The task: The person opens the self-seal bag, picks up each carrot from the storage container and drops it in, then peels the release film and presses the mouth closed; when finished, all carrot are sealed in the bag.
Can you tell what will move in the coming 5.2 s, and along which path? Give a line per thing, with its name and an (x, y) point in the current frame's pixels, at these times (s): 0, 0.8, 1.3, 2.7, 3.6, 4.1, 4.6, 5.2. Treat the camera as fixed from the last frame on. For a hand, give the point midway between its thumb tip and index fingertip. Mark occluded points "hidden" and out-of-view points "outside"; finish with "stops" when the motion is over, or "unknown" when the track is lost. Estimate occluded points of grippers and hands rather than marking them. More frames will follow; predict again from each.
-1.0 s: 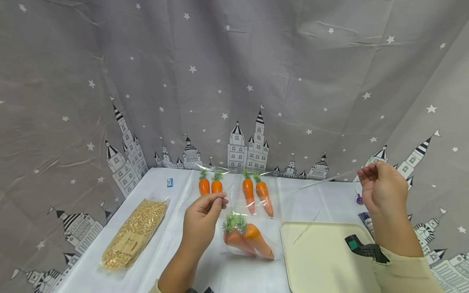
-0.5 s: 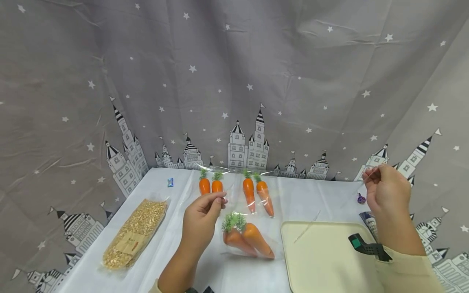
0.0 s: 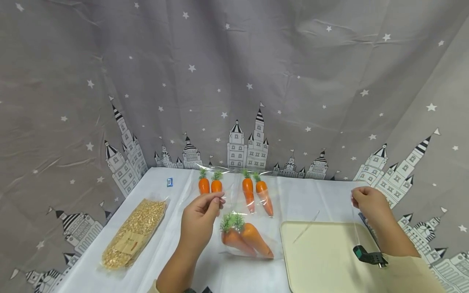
thin clear release film strip: (355, 224) (344, 241) (340, 259) (340, 259) hidden hidden hidden hidden
right hand: (343, 192) (337, 207) (343, 194) (303, 183) (270, 192) (270, 192) (270, 191) (273, 190)

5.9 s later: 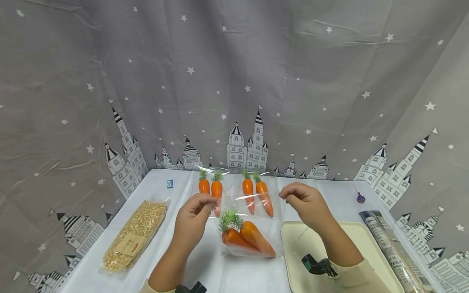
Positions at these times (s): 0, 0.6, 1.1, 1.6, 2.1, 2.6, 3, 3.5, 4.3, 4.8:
right hand: (275, 196) (272, 197) (274, 194) (266, 193) (232, 195) (215, 208) (226, 209) (239, 208) (262, 204) (265, 205)

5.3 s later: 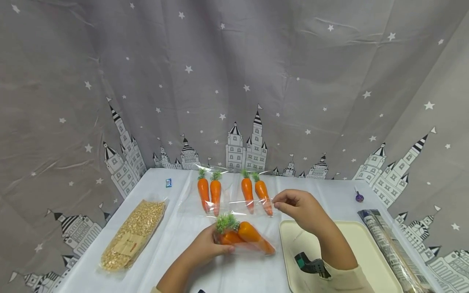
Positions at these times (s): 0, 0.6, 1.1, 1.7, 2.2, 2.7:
clear self-seal bag with two carrots: (246, 230) (244, 227) (237, 230) (226, 230) (205, 238) (198, 246)
left hand: (225, 233) (223, 229) (218, 223) (205, 220) (184, 228) (177, 233)
right hand: (265, 204) (247, 237) (242, 240) (227, 240) (205, 253) (198, 263)

